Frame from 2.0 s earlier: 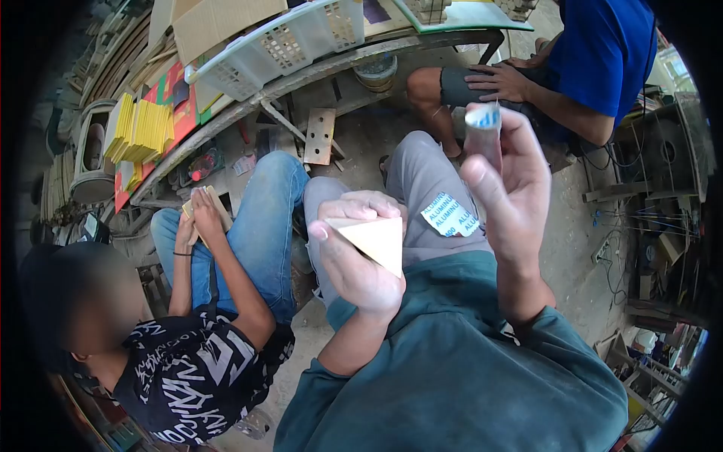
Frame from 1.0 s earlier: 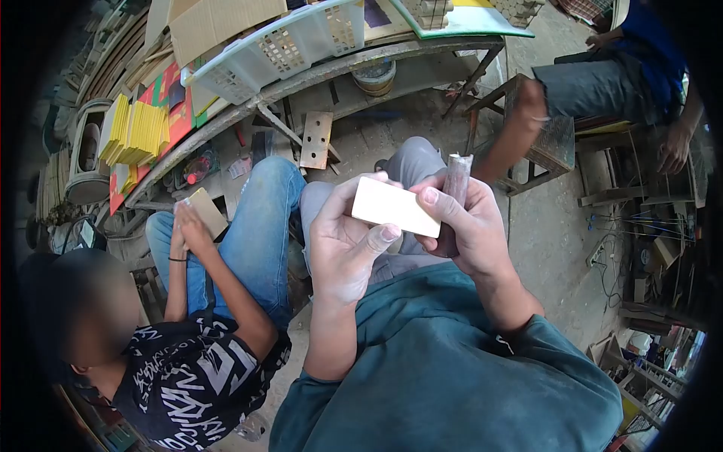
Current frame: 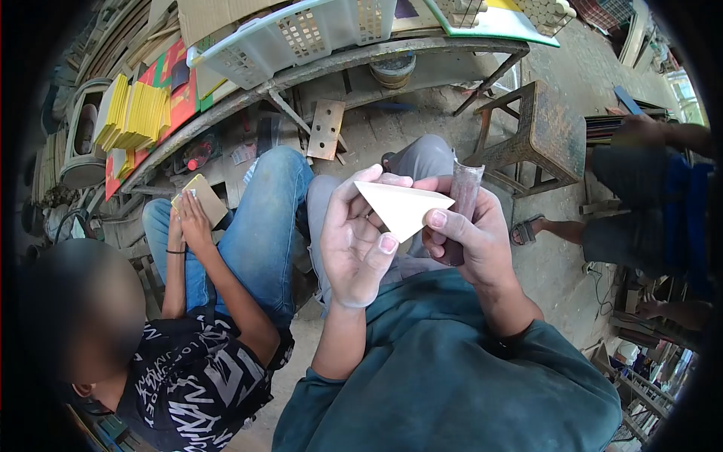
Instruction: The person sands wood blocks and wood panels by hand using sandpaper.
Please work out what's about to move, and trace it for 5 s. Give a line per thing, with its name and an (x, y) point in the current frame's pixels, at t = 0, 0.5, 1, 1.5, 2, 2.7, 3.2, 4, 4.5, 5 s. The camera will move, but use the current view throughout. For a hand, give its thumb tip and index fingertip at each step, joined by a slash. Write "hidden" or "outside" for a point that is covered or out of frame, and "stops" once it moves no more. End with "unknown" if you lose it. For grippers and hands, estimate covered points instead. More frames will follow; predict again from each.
triangular wood block: (402, 208) (359, 191) (358, 196) (370, 221) (387, 243) (396, 249) (397, 252) (388, 253) (399, 264) (382, 243)
rolled sandpaper piece: (463, 206) (411, 174) (384, 209) (411, 240) (423, 250) (433, 257) (432, 258) (501, 199) (487, 223) (420, 237)
left hand: (392, 236)/(373, 168) (331, 182)/(347, 142) (322, 188)/(335, 154) (332, 214)/(363, 179) (393, 259)/(366, 221) (373, 251)/(387, 208) (383, 256)/(379, 215) (349, 218)/(397, 197) (358, 218)/(420, 212) (341, 205)/(390, 200)
right hand: (430, 213)/(418, 192) (407, 190)/(401, 152) (385, 223)/(390, 199) (398, 242)/(409, 230) (411, 256)/(420, 240) (421, 261)/(432, 248) (420, 260)/(433, 249) (512, 181)/(495, 172) (472, 217)/(481, 186) (393, 239)/(436, 172)

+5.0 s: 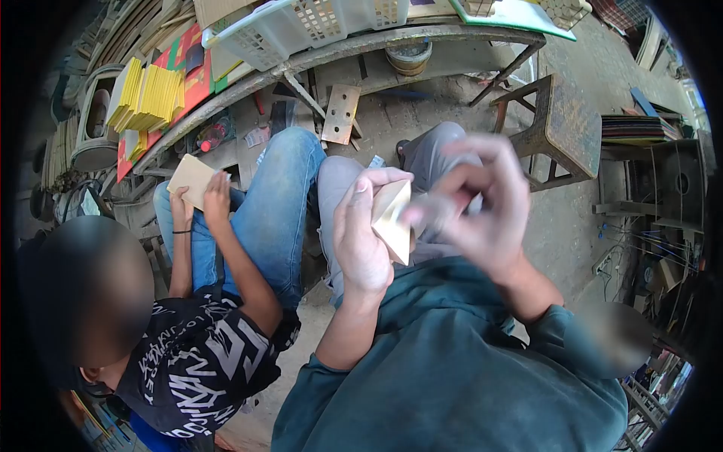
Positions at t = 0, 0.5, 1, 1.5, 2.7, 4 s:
triangular wood block: (393, 219) (358, 175) (335, 152) (337, 155) (342, 153) (368, 132)
rolled sandpaper piece: (432, 212) (379, 102) hidden hidden hidden hidden
sandpaper sheet with blue-printed back: (376, 163) (376, 163) (376, 163) hidden hidden (410, 95)
left hand: (352, 179)/(402, 176) (346, 162)/(355, 152) (320, 154)/(331, 135) (328, 154)/(334, 139) (334, 146)/(347, 135) (352, 124)/(367, 114)
right hand: (404, 213)/(448, 148) (385, 109)/(385, 108) (384, 176)/(390, 175) (363, 169)/(372, 167) (374, 157)/(383, 156) (408, 116)/(390, 96)

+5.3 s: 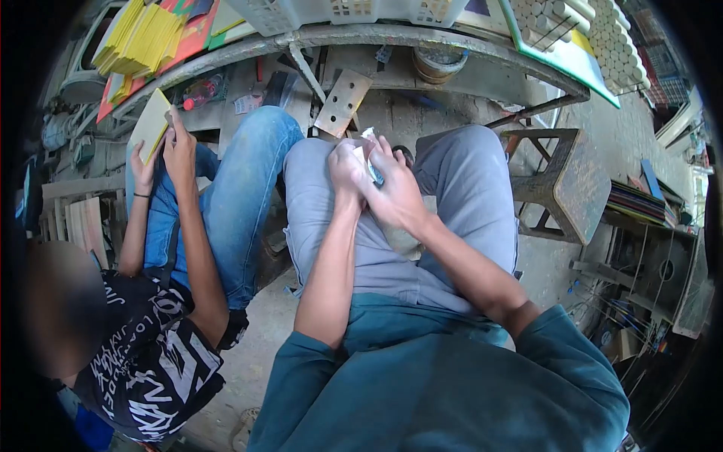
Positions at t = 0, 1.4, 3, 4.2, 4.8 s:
sandpaper sheet with blue-printed back: (372, 158) (385, 177) (386, 142) (420, 131) (432, 123)
left hand: (349, 146)/(369, 148) (341, 132)/(359, 128) (370, 131)/(381, 124) (325, 137)/(347, 114) (352, 135)/(387, 122)
right hand: (350, 178)/(368, 144) (352, 207)/(373, 160) (364, 166)/(383, 124) (418, 148)/(417, 120) (460, 114)/(445, 108)

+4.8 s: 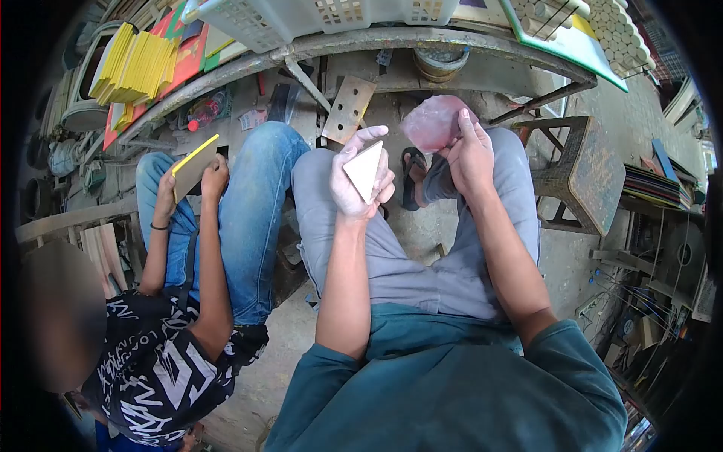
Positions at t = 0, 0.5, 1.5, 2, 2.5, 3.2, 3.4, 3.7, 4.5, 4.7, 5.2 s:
triangular wood block: (364, 171) (361, 153) (373, 127) (373, 150) (366, 138) hidden hidden hidden hidden (377, 164) (387, 188)
sandpaper sheet with blue-printed back: (434, 123) (435, 123) (428, 120) (372, 136) (373, 153) (371, 147) (376, 153) (375, 153) (368, 148) (408, 126) (394, 234)
left hand: (350, 144)/(385, 127) (346, 139)/(364, 121) (376, 128)/(363, 115) (352, 127)/(372, 125) (343, 125)/(363, 122) (357, 128)/(374, 131) (363, 131)/(379, 138) (358, 132)/(373, 137) (352, 135)/(369, 136) (360, 136)/(379, 151) (375, 169)/(410, 193)
right hand: (461, 111)/(446, 106) (434, 119)/(428, 108) (433, 140)/(426, 106) (384, 157)/(370, 117) (389, 181)/(375, 145) (391, 177)/(375, 139) (394, 180)/(378, 143) (395, 176)/(383, 141) (388, 182)/(372, 146) (416, 144)/(402, 113) (447, 233)/(397, 246)

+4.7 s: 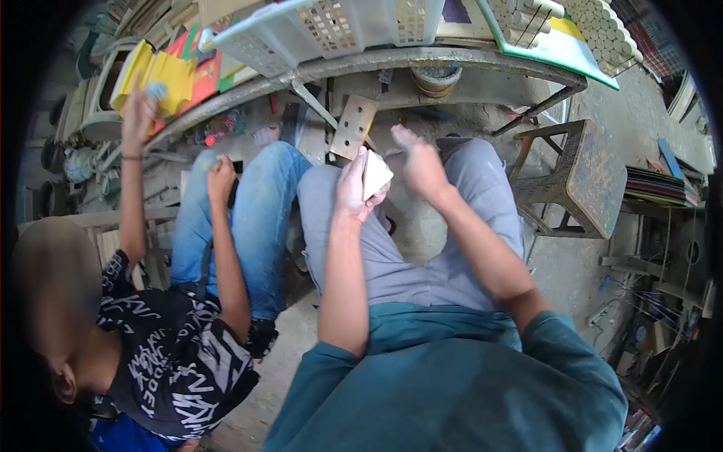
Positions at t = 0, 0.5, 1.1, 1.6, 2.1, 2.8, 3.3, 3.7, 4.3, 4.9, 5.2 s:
triangular wood block: (375, 175) (379, 194) (388, 242) (379, 284) (394, 280) (257, 52) hidden hidden hidden hidden hidden
sandpaper sheet with blue-printed back: (404, 140) (380, 230) (382, 331) (454, 239) (424, 198) (432, 172) (432, 149) (419, 153) (425, 154) (464, 133) (461, 127)
left hand: (360, 151)/(377, 163) (368, 178)/(396, 198) (364, 215)/(405, 235) (328, 246)/(380, 260) (343, 230)/(391, 221) (254, 33)/(278, 8) unknown
right hand: (412, 157)/(398, 129) (428, 230)/(380, 239) (428, 312)/(383, 326) (495, 247)/(451, 264) (470, 217)/(426, 211) (453, 182)/(428, 170) (448, 161)/(429, 147) (432, 161)/(417, 149) (440, 163)/(427, 151) (468, 160)/(467, 122) (469, 161)/(465, 119)

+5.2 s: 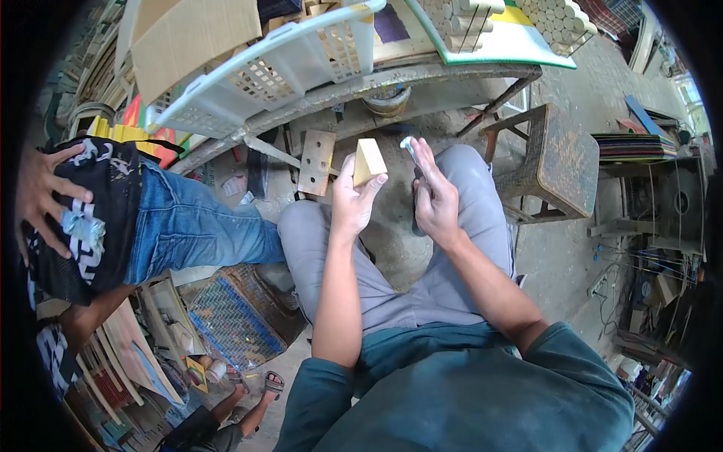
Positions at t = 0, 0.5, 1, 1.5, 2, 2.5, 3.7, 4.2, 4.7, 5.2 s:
sandpaper sheet with blue-printed back: (412, 155) (361, 159) (375, 152) (373, 147) (375, 149) (371, 147) (359, 147) (357, 144) (352, 148) (340, 159)
triangular wood block: (368, 162) (348, 165) (359, 168) (366, 169) (369, 173) (369, 171) (355, 159) (348, 160) (345, 164) (337, 175)
left hand: (387, 176)/(370, 152) (360, 167)/(361, 162) (372, 171)/(375, 165) (372, 179)/(378, 169) (369, 175)/(377, 170) (370, 174)/(377, 169) (364, 154)/(368, 148) (354, 158)/(359, 147) (354, 157)/(353, 147) (342, 165)/(352, 155)
right hand: (427, 186)/(414, 147) (372, 186)/(356, 157) (385, 181)/(371, 152) (382, 171)/(368, 145) (382, 167)/(369, 141) (384, 167)/(366, 138) (376, 158)/(354, 140) (367, 158)/(348, 137) (362, 165)/(345, 144) (363, 179)/(339, 159)

